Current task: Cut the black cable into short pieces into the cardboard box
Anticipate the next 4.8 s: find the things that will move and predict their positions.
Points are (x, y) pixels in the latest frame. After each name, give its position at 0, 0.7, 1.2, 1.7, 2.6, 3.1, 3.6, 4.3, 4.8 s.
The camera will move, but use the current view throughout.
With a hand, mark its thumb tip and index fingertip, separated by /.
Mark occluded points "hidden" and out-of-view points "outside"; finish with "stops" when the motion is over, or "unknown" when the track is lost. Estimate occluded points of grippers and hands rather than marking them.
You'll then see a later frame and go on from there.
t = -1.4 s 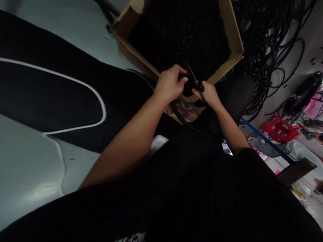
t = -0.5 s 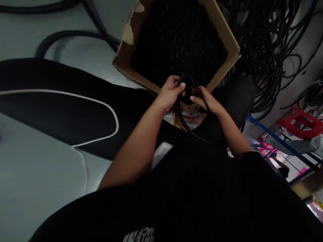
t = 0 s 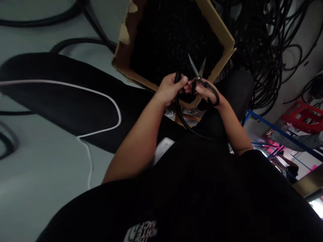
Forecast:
large black-handled scissors: (198, 78) (193, 60) (186, 51) (188, 52) (187, 56) (188, 56) (189, 60) (192, 61) (197, 66)
long black cable: (182, 118) (183, 112) (183, 111) (182, 110) (179, 106) (179, 107) (180, 108) (182, 111) (183, 113)
left hand: (191, 73)/(183, 81) (184, 61)/(176, 73) (178, 68)/(177, 72) (181, 68)/(179, 71) (182, 64)/(174, 71) (189, 58)/(176, 71) (187, 69)/(178, 72) (192, 66)/(180, 75) (195, 74)/(184, 79)
right hand: (190, 85)/(187, 86) (188, 74)/(179, 76) (240, 90)/(212, 76) (235, 112)/(211, 88) (242, 107)/(218, 78) (204, 112)/(205, 92) (244, 102)/(220, 87) (239, 97)/(222, 105) (221, 87)/(215, 74)

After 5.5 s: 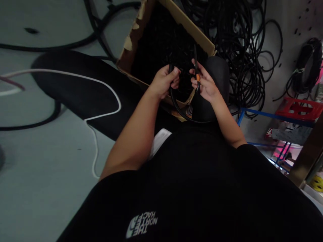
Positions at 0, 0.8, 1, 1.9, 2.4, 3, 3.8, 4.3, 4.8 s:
large black-handled scissors: (197, 71) (199, 75) (195, 75) (188, 78) (186, 77) (188, 77) (189, 79) stops
left hand: (187, 65)/(177, 74) (184, 59)/(180, 69) (176, 55)/(170, 66) (189, 77)/(181, 76) (184, 75)/(177, 76) (184, 78)/(178, 83) (184, 81)/(178, 80) (182, 73)/(175, 78) (180, 74)/(176, 81)
right hand: (190, 75)/(189, 60) (191, 73)/(189, 72) (187, 78)/(186, 76) (176, 82)/(181, 83) (182, 82)/(185, 82) (188, 86)/(186, 85) (187, 89)/(186, 85) (185, 86)/(184, 85) (187, 87)/(182, 84)

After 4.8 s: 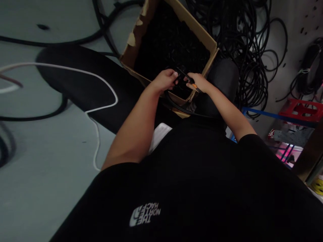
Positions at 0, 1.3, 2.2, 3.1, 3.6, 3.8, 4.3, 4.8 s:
large black-handled scissors: (188, 78) (192, 74) (191, 77) (192, 72) (191, 95) (189, 89) (193, 74) (188, 76)
long black cable: (174, 104) (176, 100) (177, 103) (178, 98) (178, 86) (174, 81) (174, 107) (172, 109)
left hand: (182, 71)/(177, 78) (179, 66)/(176, 68) (186, 75)/(179, 74) (179, 66)/(174, 66) (173, 56)/(170, 60) (166, 52)/(168, 58) (188, 73)/(178, 73) (179, 71)/(171, 75)
right hand: (188, 85)/(184, 81) (185, 80)/(184, 76) (187, 84)/(185, 81) (182, 76)/(184, 74) (178, 99)/(182, 95) (176, 91)/(179, 87) (181, 81)/(188, 78) (186, 82)/(185, 81)

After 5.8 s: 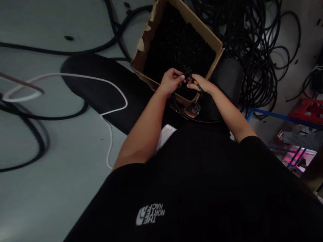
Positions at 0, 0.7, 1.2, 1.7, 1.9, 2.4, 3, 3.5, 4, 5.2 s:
large black-handled scissors: (192, 79) (192, 79) (192, 76) (190, 77) (191, 75) (193, 76) (193, 75) (198, 79) (201, 89) (192, 78)
long black cable: (179, 109) (179, 107) (178, 103) (179, 104) (180, 104) (182, 104) (182, 105) (182, 92) (179, 97) (176, 108)
left hand: (189, 74)/(179, 75) (188, 69)/(179, 75) (183, 69)/(176, 71) (189, 73)/(180, 74) (188, 75)/(178, 75) (186, 71)/(180, 77) (184, 79)/(182, 79) (179, 67)/(173, 68) (173, 55)/(171, 59) (187, 75)/(180, 79)
right hand: (186, 86)/(189, 82) (190, 85)/(189, 84) (189, 85)/(187, 81) (189, 84)/(189, 83) (190, 82)/(190, 81) (192, 83)/(189, 81) (191, 84)/(191, 82) (192, 86)/(193, 84) (194, 96)/(193, 90) (191, 85)/(189, 83)

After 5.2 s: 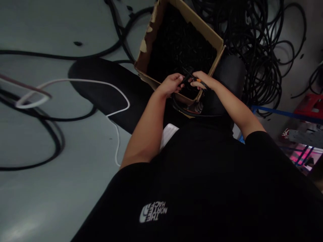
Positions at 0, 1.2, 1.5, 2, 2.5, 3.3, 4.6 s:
large black-handled scissors: (193, 77) (190, 76) (190, 77) (193, 75) (247, 113) (240, 127) (192, 76)
long black cable: (179, 108) (182, 101) (182, 103) (184, 96) (193, 88) (185, 104) (177, 109)
left hand: (188, 74)/(182, 79) (188, 74)/(179, 75) (186, 78)/(181, 78) (182, 66)/(175, 70) (160, 60)/(153, 60) (155, 47)/(162, 63) (188, 74)/(178, 77)
right hand: (192, 84)/(190, 82) (187, 82)/(189, 80) (191, 84)/(190, 82) (190, 82)/(191, 80) (241, 121)/(241, 115) (232, 133)/(231, 127) (187, 81)/(190, 81)

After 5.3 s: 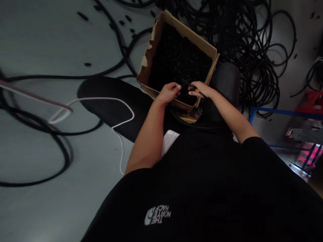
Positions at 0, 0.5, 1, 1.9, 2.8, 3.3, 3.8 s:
long black cable: (178, 119) (179, 114) (181, 116) (183, 113) (183, 112) (182, 113) (183, 109)
left hand: (185, 86)/(179, 90) (181, 83)/(177, 82) (188, 86)/(179, 84) (186, 84)/(177, 83) (187, 81)/(179, 85) (188, 87)/(181, 88) (185, 84)/(178, 83)

